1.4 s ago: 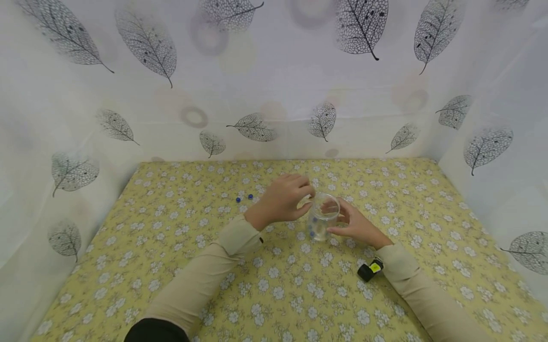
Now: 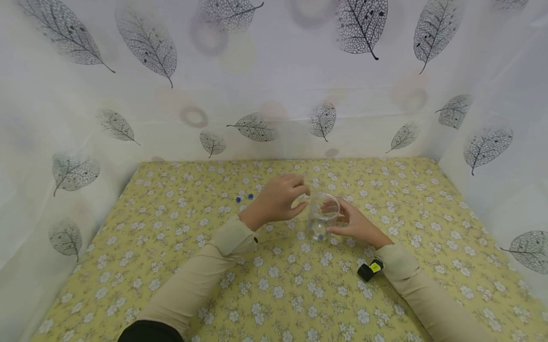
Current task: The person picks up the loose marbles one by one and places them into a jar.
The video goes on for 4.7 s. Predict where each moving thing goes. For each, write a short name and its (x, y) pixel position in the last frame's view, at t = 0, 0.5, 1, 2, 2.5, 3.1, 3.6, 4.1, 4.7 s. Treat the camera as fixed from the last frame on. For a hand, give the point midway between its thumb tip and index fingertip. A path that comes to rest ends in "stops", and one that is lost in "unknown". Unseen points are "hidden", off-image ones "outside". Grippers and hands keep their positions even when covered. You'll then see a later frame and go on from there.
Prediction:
left hand: (307, 199) (289, 198) (267, 197) (239, 201) stops

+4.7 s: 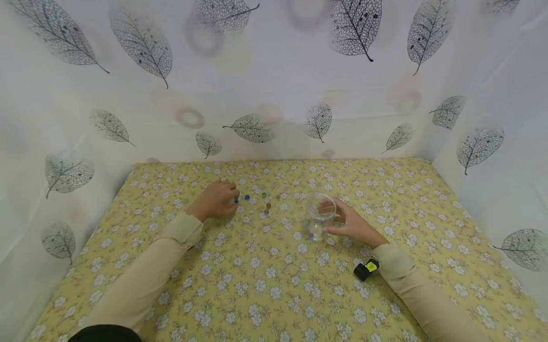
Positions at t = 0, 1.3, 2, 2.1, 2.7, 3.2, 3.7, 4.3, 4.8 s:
blue marble: (235, 200) (266, 210) (299, 207) (302, 207) (309, 207) (313, 207) (310, 237) stops
left hand: (236, 201) (266, 209) (299, 207) (302, 207) (309, 208) (313, 206) (314, 207) (306, 206) (289, 203)

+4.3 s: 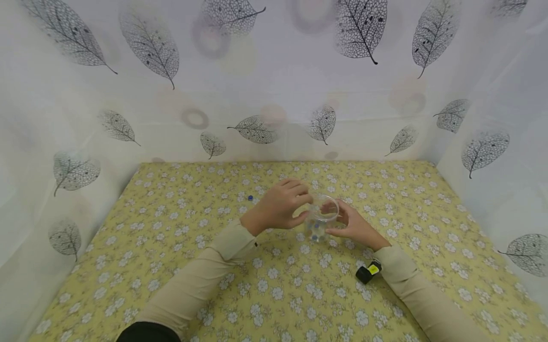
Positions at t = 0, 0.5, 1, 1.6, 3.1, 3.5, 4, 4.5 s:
left hand: (310, 207) (292, 204) (274, 201) (253, 201) (250, 197) unknown

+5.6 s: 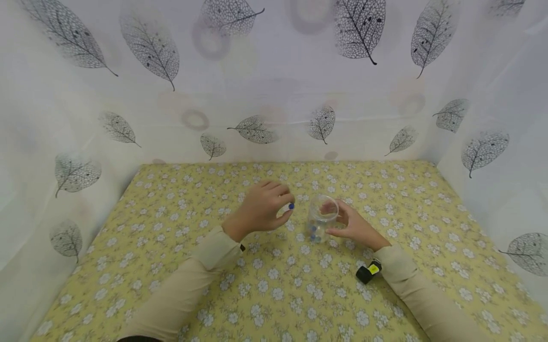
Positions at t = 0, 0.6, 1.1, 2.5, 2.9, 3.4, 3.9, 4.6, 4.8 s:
blue marble: (291, 206) (310, 202) (318, 204) (314, 239) stops
left hand: (291, 207) (310, 202) (318, 204) (291, 198) (277, 198) (271, 207) (270, 212) stops

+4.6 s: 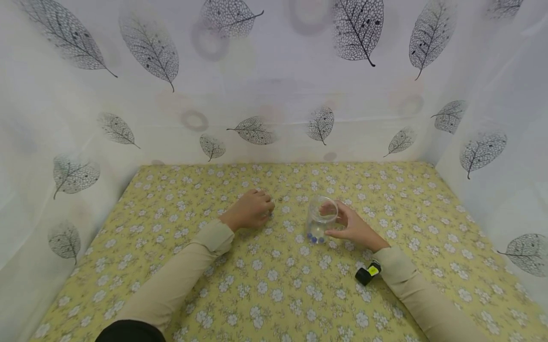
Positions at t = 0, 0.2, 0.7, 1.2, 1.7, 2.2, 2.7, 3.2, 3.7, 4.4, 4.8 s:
teal glass marble: hidden hidden (269, 215) (269, 216) (271, 216) (283, 205) (305, 206) (319, 210) hidden hidden hidden
left hand: (269, 213) (268, 214) (268, 217) (268, 221) (270, 216) (286, 206) (307, 206) (321, 210) (320, 210) (295, 200) (280, 197)

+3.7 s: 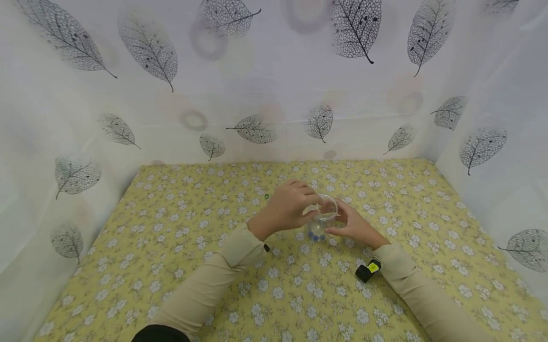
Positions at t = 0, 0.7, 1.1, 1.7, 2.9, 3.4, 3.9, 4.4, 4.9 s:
orange-brown marble: hidden hidden hidden (271, 206) (272, 207) (272, 206) (277, 205) (291, 208) (308, 207)
left hand: (320, 208) (295, 199) (280, 196) (272, 203) (272, 209) (272, 209) (276, 207) (291, 208) (309, 207)

